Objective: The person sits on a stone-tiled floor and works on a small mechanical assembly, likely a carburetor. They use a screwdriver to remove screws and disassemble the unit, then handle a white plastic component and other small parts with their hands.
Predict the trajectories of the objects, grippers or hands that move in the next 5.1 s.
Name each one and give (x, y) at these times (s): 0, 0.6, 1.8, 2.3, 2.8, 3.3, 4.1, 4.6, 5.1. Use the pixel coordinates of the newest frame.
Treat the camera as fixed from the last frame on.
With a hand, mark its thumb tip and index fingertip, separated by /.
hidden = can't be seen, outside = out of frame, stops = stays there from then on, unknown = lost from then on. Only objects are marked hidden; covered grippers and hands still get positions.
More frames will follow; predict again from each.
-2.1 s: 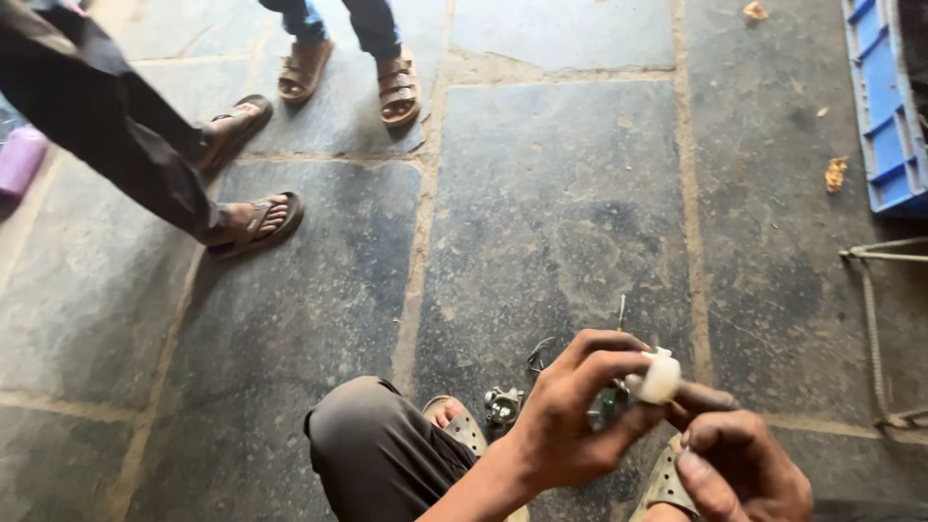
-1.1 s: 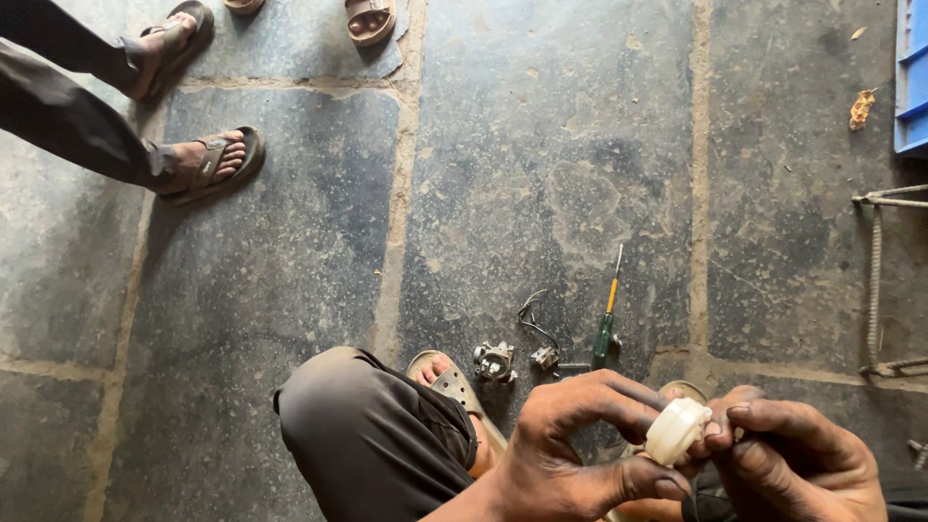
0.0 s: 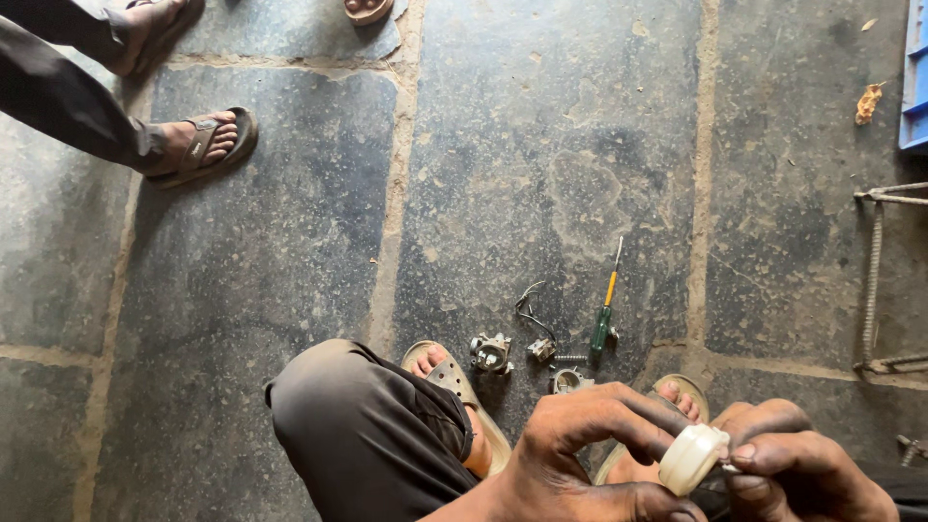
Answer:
white plastic float: (693, 458) (670, 426) (680, 449) (651, 405) (503, 336) (417, 337) (489, 307) (638, 366) (694, 365)
metal carburetor body: (490, 354) (490, 354) (490, 354) hidden hidden hidden (525, 369) (613, 457) (663, 458)
left hand: (679, 509)/(673, 454) (643, 453)/(654, 424) (659, 459)/(664, 417) (642, 448)/(630, 404) (488, 359)/(499, 337) (400, 351)/(420, 331) (475, 319)/(493, 299) (611, 346)/(649, 380) (672, 346)/(698, 374)
right hand: (751, 475)/(747, 449) (743, 467)/(740, 443) (719, 465)/(758, 442) (716, 431)/(725, 405) (544, 356)/(542, 340) (489, 339)/(492, 333) (562, 373)/(512, 367) (670, 469)/(585, 440) outside/(631, 511)

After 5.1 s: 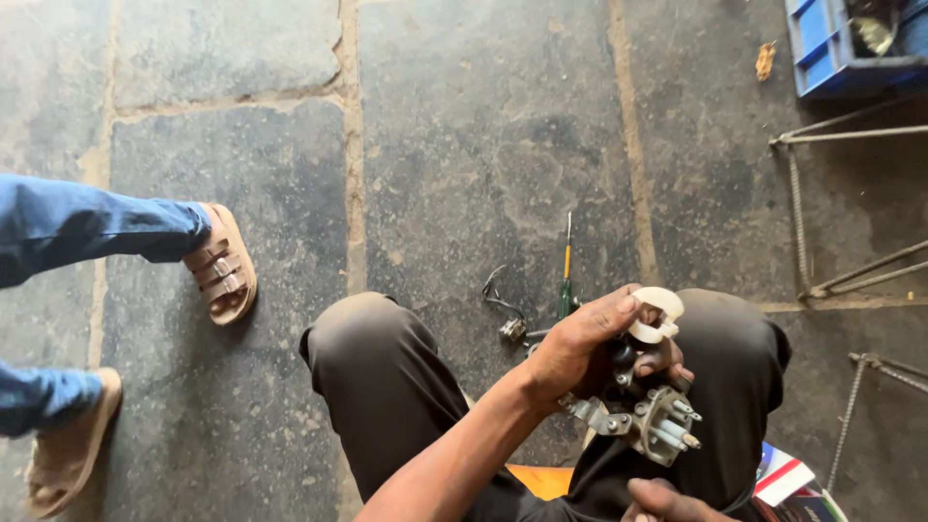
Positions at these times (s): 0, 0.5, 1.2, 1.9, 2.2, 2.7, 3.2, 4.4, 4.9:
white plastic float: (655, 313) (662, 341) (667, 342) (675, 347) (681, 340) (685, 333) (693, 334) (711, 323) (823, 374)
metal carburetor body: (638, 406) (641, 389) (631, 372) (598, 385) (599, 389) (592, 382) (593, 391) (588, 403) (589, 382)
tiny silver float needle: hidden (728, 499) (701, 450) hidden hidden hidden hidden hidden hidden
left hand: (631, 299)/(662, 321) (640, 326)/(667, 345) (643, 328)/(664, 356) (650, 335)/(671, 361) (654, 329)/(678, 358) (660, 324)/(685, 351) (667, 325)/(696, 345) (677, 335)/(701, 330) (654, 314)/(680, 317)
right hand: (667, 497)/(638, 486) (731, 508)/(749, 485) (711, 453)/(722, 442) (722, 456)/(724, 433) (720, 449)/(728, 426) (725, 443)/(731, 421) (732, 442)/(743, 421) (703, 369)/(746, 322) (859, 396)/(820, 374)

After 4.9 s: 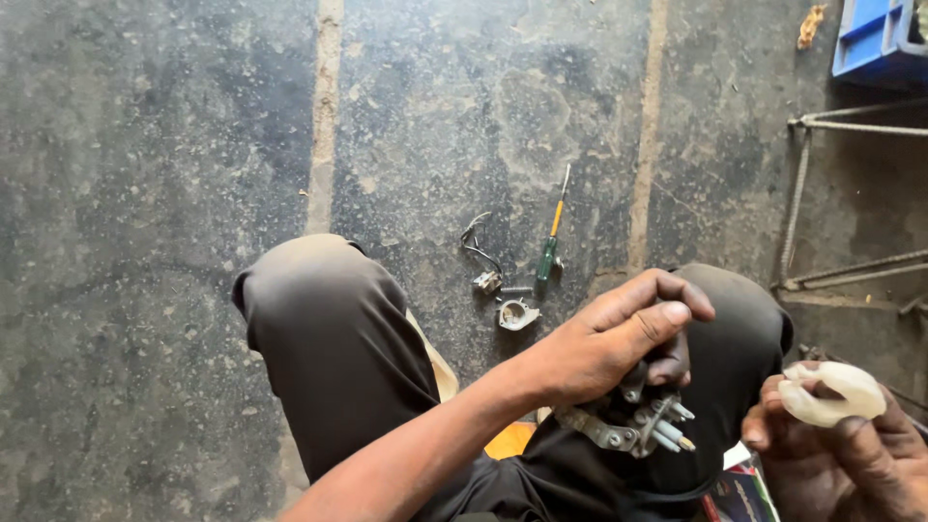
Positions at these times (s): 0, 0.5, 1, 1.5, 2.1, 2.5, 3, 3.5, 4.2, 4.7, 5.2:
white plastic float: (832, 393) (793, 421) (722, 450) (686, 457) (669, 438) (665, 443) (658, 442) (548, 380) (402, 377) (437, 367) (448, 387)
metal carburetor body: (638, 413) (637, 410) (644, 411) (641, 416) (631, 423) (629, 427) (622, 423) (509, 366) (362, 373) (405, 365) (415, 379)
left hand: (683, 310)/(709, 316) (679, 304)/(701, 315) (690, 309)/(708, 321) (693, 319)/(711, 331) (683, 327)/(699, 344) (675, 329)/(691, 346) (659, 317)/(672, 340) (493, 236)/(524, 249) (336, 252)/(369, 263) (393, 251)/(418, 266) (398, 252)/(426, 259)
right hand: (868, 424)/(826, 392) (815, 456)/(799, 424) (726, 465)/(749, 432) (709, 482)/(754, 420) (684, 498)/(731, 439) (668, 494)/(717, 442) (684, 499)/(735, 432) (736, 401)/(768, 339) (571, 283)/(577, 282) (566, 255)/(581, 259) (572, 248)/(584, 257)

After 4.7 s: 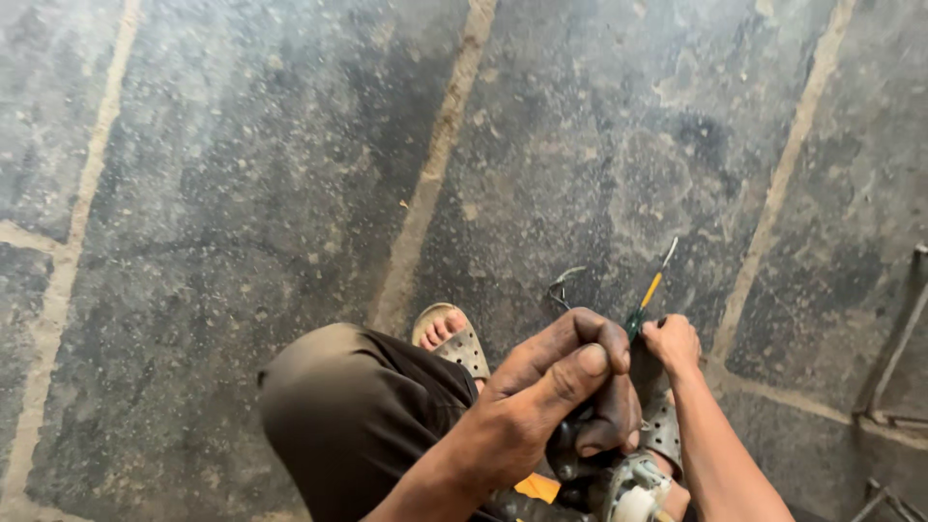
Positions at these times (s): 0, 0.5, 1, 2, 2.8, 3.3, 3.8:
white plastic float: (638, 502) outside (659, 472) (676, 470) (682, 453) (679, 434) (674, 431)
metal carburetor body: (594, 484) (610, 508) (614, 449) (629, 442) (636, 427) (637, 412) (631, 410)
left hand: (594, 350)/(616, 372) (610, 360)/(636, 373) (612, 317)/(636, 335) (633, 308)/(654, 322) (639, 296)/(661, 310) (631, 283)/(652, 297) (624, 281)/(646, 293)
right hand: (644, 319)/(656, 326) (654, 315)/(662, 326) (639, 313)/(651, 320) (637, 314)/(649, 308) (637, 302)/(650, 308) (627, 305)/(644, 312) (629, 307)/(642, 311)

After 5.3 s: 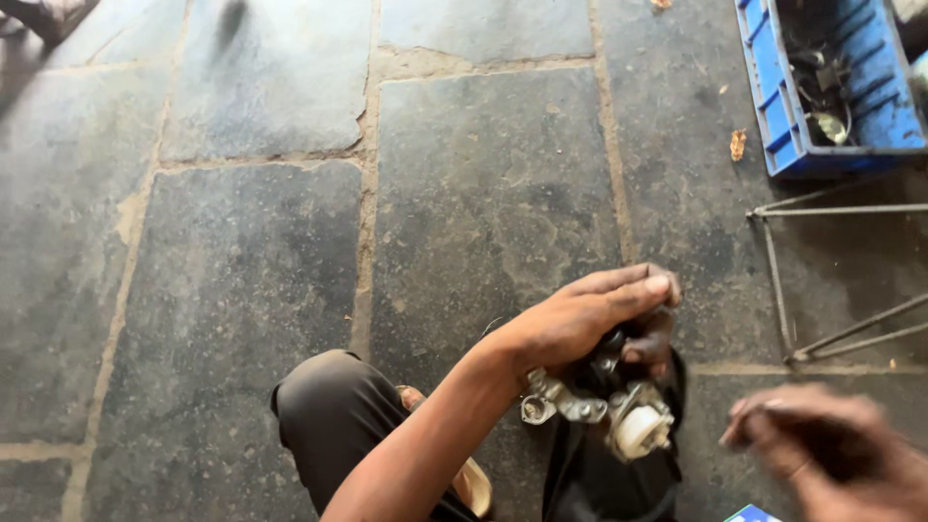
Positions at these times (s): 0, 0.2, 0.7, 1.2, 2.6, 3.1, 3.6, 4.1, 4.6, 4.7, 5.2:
white plastic float: (641, 429) (633, 428) (636, 423) (636, 428) (586, 371) (557, 359) (561, 359) (573, 351) hidden hidden hidden
metal carburetor body: (612, 391) (612, 391) (618, 386) (619, 390) (573, 339) (554, 326) (551, 318) (564, 313) (564, 316) (566, 315) (561, 321)
left hand: (657, 283)/(675, 311) (676, 291)/(687, 323) (696, 305)/(702, 341) (719, 330)/(711, 364) (592, 400)/(578, 340) (557, 391)/(547, 331) (555, 386)/(544, 343) (574, 379)/(560, 316) (582, 376)/(572, 331) (586, 381)/(576, 330) (572, 380)/(578, 335)
right hand: (759, 415)/(768, 392) (708, 434)/(693, 415) (705, 413)/(681, 394) (664, 391)/(648, 383) (621, 327)/(604, 343) (596, 321)/(588, 332) (587, 321)/(581, 328) (604, 314)/(592, 340) (609, 323)/(589, 343) (619, 331)/(596, 339) (655, 340)/(657, 312)

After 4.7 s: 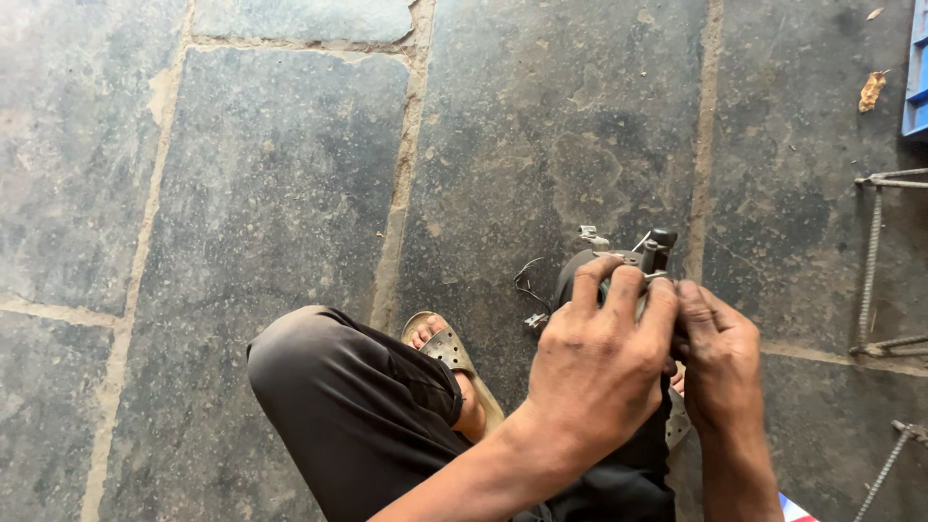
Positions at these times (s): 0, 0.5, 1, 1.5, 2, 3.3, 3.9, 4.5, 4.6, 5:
metal carburetor body: (638, 262) (640, 270) (644, 268) (638, 285) (639, 286) (632, 293) stops
thin metal hinge pin: hidden hidden (706, 312) (666, 308) (669, 310) (666, 319) (668, 326) (662, 324) stops
left hand: (656, 342)/(659, 283) (639, 338)/(660, 289) (651, 345)/(664, 291) (650, 342)/(648, 304) (656, 342)/(653, 305) (649, 340)/(644, 308) (650, 343)/(647, 315) (653, 358)/(651, 318) (651, 360)/(651, 320) (646, 369)/(651, 324)
right hand: (694, 290)/(661, 294) (736, 305)/(744, 274) (718, 314)/(722, 302) (679, 317)/(686, 300) (679, 318)/(686, 305) (677, 328)/(688, 312) (678, 337)/(687, 318) (680, 349)/(678, 322) stops

